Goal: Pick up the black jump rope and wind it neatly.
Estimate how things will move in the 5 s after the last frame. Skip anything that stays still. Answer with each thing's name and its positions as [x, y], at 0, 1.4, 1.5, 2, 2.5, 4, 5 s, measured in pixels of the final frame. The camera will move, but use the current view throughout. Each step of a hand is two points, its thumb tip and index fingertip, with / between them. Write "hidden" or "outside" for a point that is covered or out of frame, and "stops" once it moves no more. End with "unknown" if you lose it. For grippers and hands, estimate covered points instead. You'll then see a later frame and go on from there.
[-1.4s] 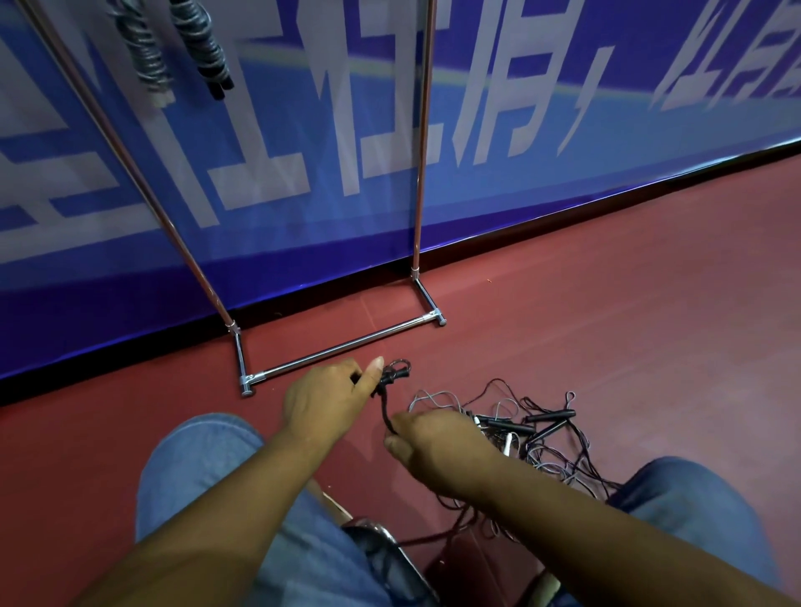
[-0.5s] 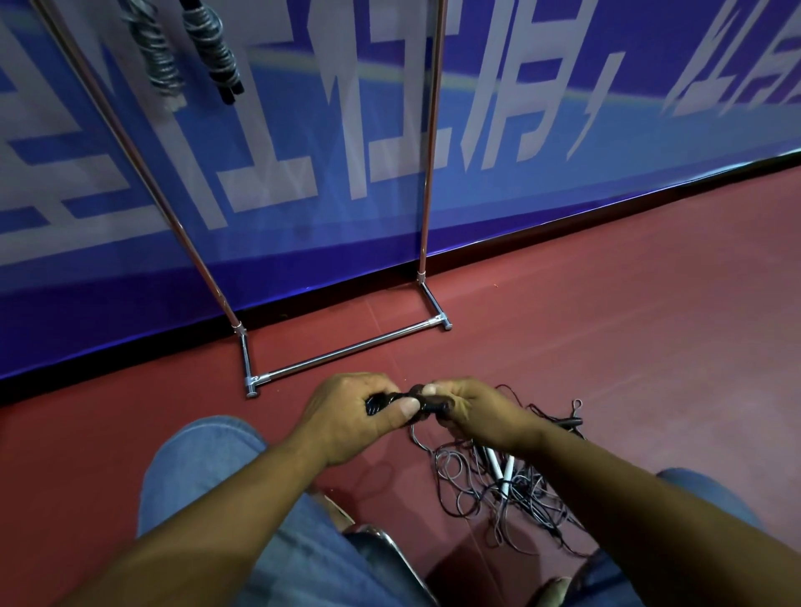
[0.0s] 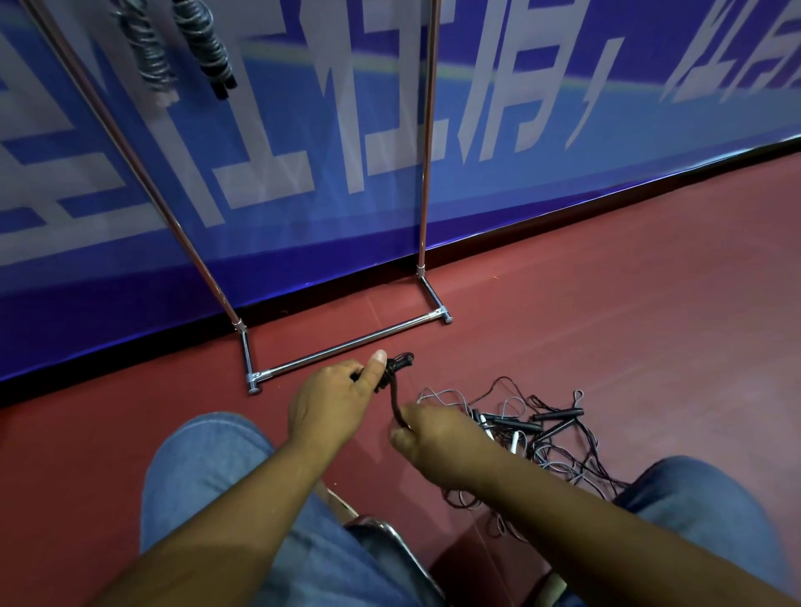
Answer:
black jump rope: [389, 370] [410, 377] [403, 365] [406, 400] [419, 422] [407, 405] [412, 411]
left hand: [380, 353]/[367, 390] [405, 364]/[397, 382] [395, 351]/[389, 375] [410, 380]/[398, 382] [419, 383]/[396, 420] [402, 374]/[396, 413] [411, 377]/[395, 418]
right hand: [391, 424]/[403, 431] [428, 385]/[423, 414] [419, 400]/[414, 425] [409, 418]/[418, 419] [431, 391]/[437, 401] [454, 398]/[437, 392] [441, 440]/[439, 436]

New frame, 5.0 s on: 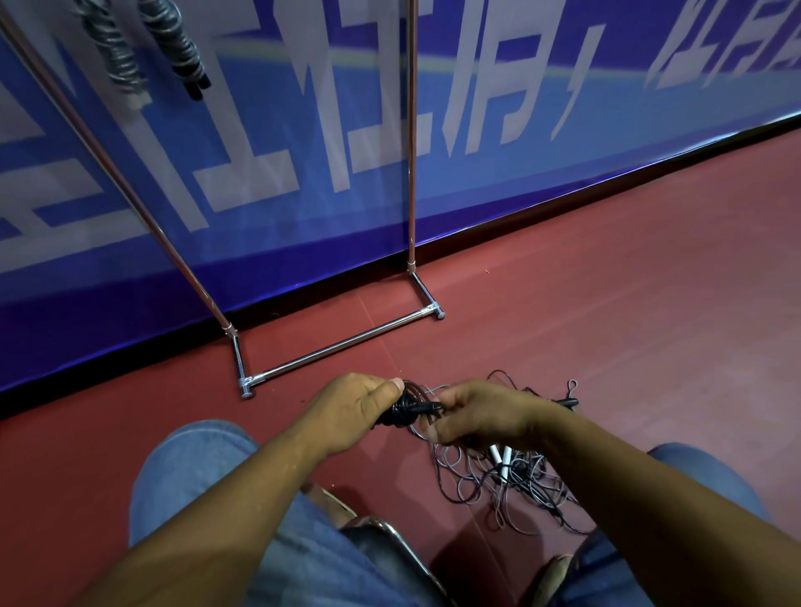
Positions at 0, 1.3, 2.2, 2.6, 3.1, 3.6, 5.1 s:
black jump rope: [402, 411] [398, 401] [357, 358] [358, 346] [349, 339] [336, 312] [301, 279]
left hand: [400, 377]/[385, 418] [388, 372]/[386, 409] [336, 338]/[362, 371] [333, 323]/[359, 356] [325, 318]/[357, 350] [313, 287]/[348, 292] [214, 187]/[247, 186]
right hand: [433, 439]/[430, 435] [413, 376]/[419, 389] [407, 343]/[399, 318] [411, 298]/[402, 286] [394, 262]/[383, 251] [337, 324]/[331, 281] [296, 306]/[284, 233]

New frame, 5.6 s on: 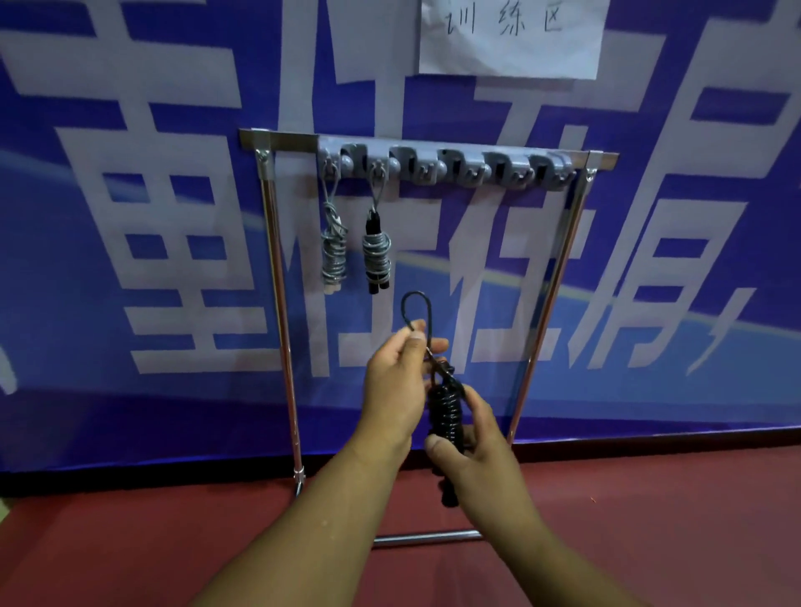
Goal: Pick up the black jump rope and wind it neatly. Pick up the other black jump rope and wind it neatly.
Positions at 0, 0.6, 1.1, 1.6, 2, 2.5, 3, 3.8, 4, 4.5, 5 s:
black jump rope: [446, 419] [448, 262] [438, 274] [437, 246] [428, 261] [428, 261] [428, 261] hidden hidden hidden hidden
left hand: [418, 333]/[431, 326] [440, 214]/[445, 232] [440, 225]/[443, 243] [447, 245]/[445, 237] [435, 285]/[417, 262] [466, 408]/[454, 388] [513, 515]/[508, 495] outside outside outside outside
right hand: [427, 437]/[452, 381] [423, 272]/[452, 236] [417, 278]/[445, 249] [430, 302]/[442, 261] [445, 327]/[468, 291] [522, 433]/[532, 400] [596, 582]/[591, 551] outside outside outside outside

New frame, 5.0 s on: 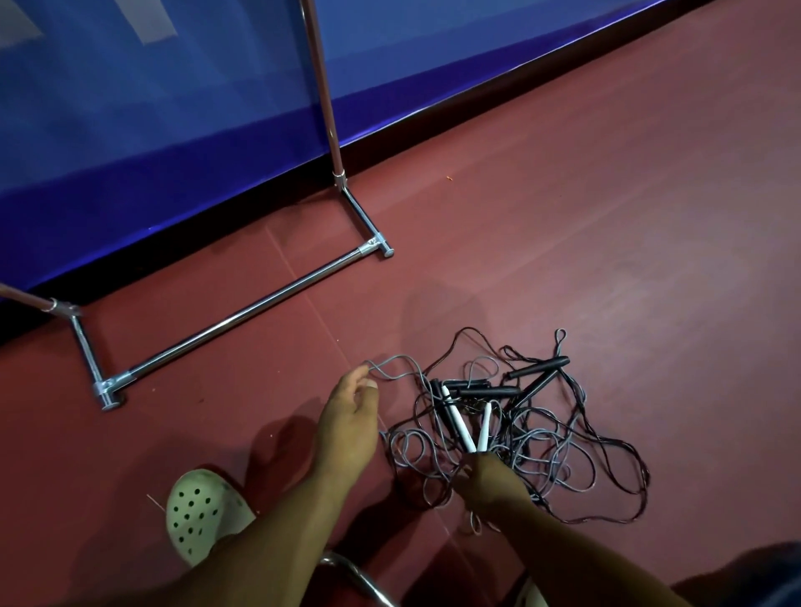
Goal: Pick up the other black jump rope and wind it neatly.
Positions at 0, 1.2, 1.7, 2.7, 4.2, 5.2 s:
black jump rope with thick handles: [488, 426] [415, 408] [378, 482] outside outside outside
left hand: [369, 383]/[368, 366] [391, 419]/[393, 406] [378, 481]/[365, 488] [389, 511]/[384, 527] [204, 532]/[213, 565] [174, 478]/[179, 484]
right hand: [454, 476]/[466, 484] [421, 412]/[419, 405] [401, 467]/[394, 415] [382, 562]/[383, 557] [455, 597]/outside [453, 598]/outside

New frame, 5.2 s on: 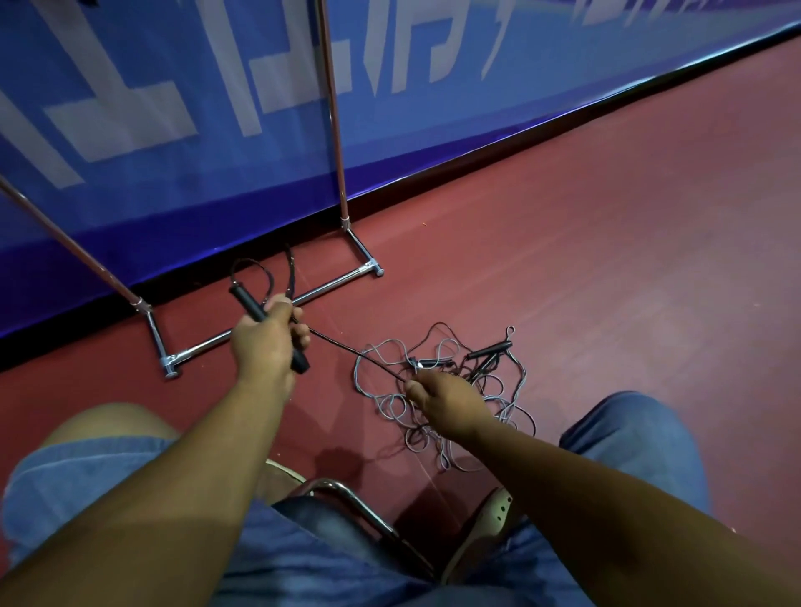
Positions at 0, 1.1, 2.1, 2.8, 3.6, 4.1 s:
black jump rope with thick handles: [273, 319] [282, 307] [287, 303] [344, 367] [281, 320] [267, 316]
left hand: [288, 301]/[291, 301] [298, 296]/[305, 305] [308, 290]/[308, 290] [373, 353]/[367, 365] [301, 310]/[303, 320] [283, 304]/[285, 313]
right hand: [409, 382]/[421, 398] [408, 369]/[418, 391] [389, 371]/[395, 391] [371, 357]/[374, 371] [369, 372]/[380, 377] [376, 384]/[388, 388]

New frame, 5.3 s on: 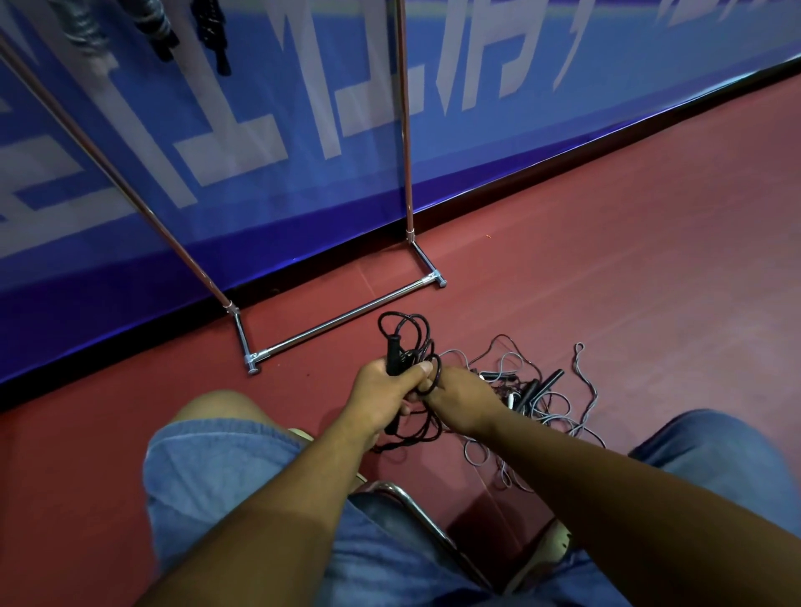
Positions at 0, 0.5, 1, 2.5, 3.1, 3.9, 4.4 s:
black jump rope with thick handles: [403, 375] [380, 348] [345, 338] [399, 366] [324, 341] [374, 334] [361, 340]
left hand: [426, 366]/[423, 376] [394, 343]/[400, 352] [355, 328]/[360, 336] [414, 370]/[407, 377] [337, 335]/[339, 338] [389, 328]/[390, 330] [376, 340]/[376, 344]
right hand: [416, 380]/[427, 399] [426, 395]/[446, 405] [445, 404]/[456, 412] [421, 375]/[435, 392] [443, 399]/[458, 414] [421, 358]/[427, 320] [442, 342]/[442, 347]

